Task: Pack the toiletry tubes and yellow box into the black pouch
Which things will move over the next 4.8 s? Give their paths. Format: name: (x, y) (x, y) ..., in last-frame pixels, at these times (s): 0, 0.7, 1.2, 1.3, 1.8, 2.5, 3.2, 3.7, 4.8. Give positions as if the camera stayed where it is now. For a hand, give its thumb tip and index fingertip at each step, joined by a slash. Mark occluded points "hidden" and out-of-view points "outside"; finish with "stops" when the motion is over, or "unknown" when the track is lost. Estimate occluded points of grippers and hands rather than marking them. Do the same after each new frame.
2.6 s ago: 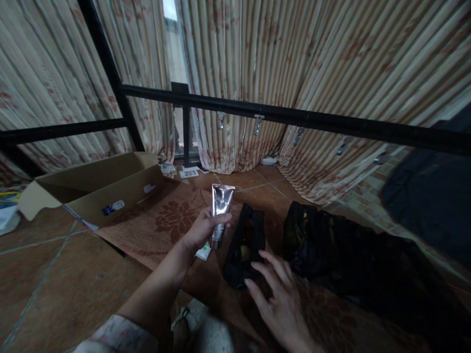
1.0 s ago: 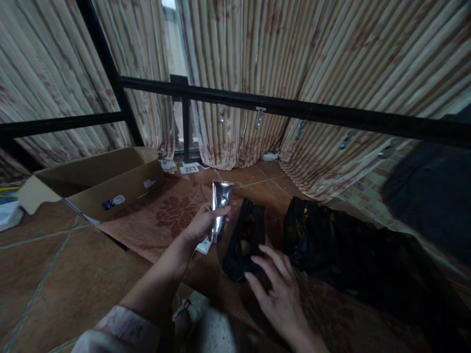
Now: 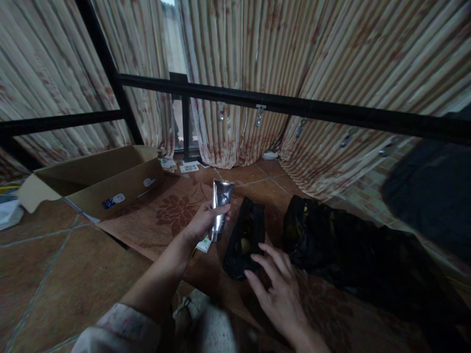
left hand: (232, 208)/(230, 210) (229, 201)/(230, 208) (230, 202)/(230, 210) (230, 202)/(230, 209) (230, 202)/(230, 210) (230, 202)/(230, 210) (230, 202)/(230, 209) (223, 197)/(225, 208) (225, 201)/(219, 206)

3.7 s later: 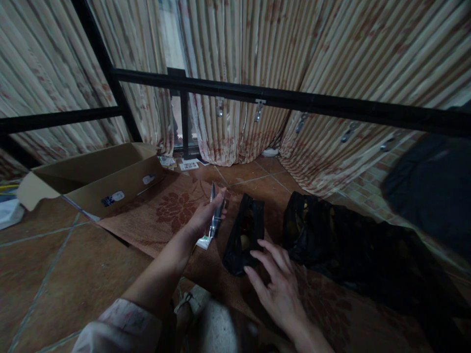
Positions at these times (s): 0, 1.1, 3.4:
left hand: (222, 194)/(225, 205) (225, 198)/(218, 203) (221, 218)/(218, 212)

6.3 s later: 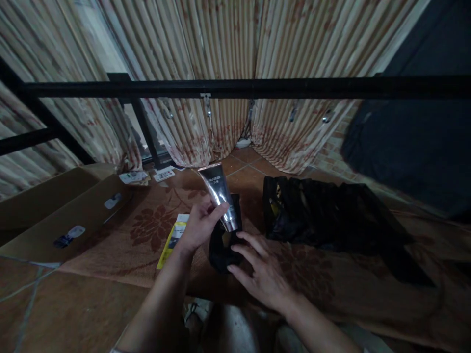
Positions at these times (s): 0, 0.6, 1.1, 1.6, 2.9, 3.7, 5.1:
shiny silver tube: (219, 196) (218, 218) (224, 223) (231, 229) (232, 226) (235, 235) (225, 238)
left hand: (227, 205)/(227, 204) (223, 224)/(214, 221) unknown

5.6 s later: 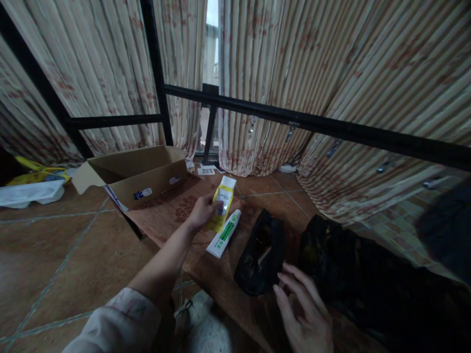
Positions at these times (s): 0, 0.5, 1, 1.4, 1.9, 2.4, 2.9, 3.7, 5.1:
flat yellow package with white top: (222, 204) (241, 208) (242, 209) (242, 211) (243, 211) (241, 214) (240, 212) (245, 204) (255, 211)
left hand: (224, 203)/(224, 202) (246, 205)/(243, 207) (248, 207)/(244, 208) (249, 207)/(245, 209) (249, 207)/(244, 210) (251, 206)/(248, 212) (246, 206)/(243, 206) (249, 208)/(255, 203) (249, 198)/(266, 208)
right hand: (280, 290)/(278, 277) (287, 288)/(286, 276) (287, 288)/(285, 276) (287, 288)/(284, 277) (287, 288)/(284, 277) (286, 287)/(282, 276) stops

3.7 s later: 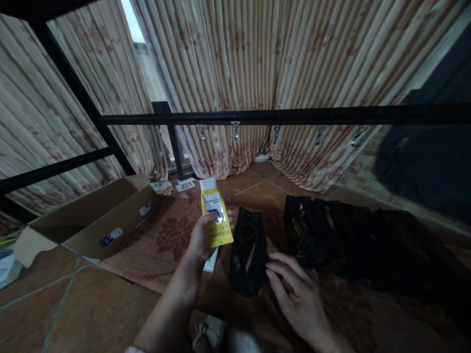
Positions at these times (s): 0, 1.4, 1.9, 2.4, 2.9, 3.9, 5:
flat yellow package with white top: (215, 213) (225, 217) (223, 218) (221, 217) (218, 215) stops
left hand: (218, 216)/(225, 208) (214, 207)/(235, 210) (213, 214)/(234, 210) (212, 212)/(231, 208) (209, 207)/(230, 208) (212, 210)/(227, 208) (209, 212)/(230, 207)

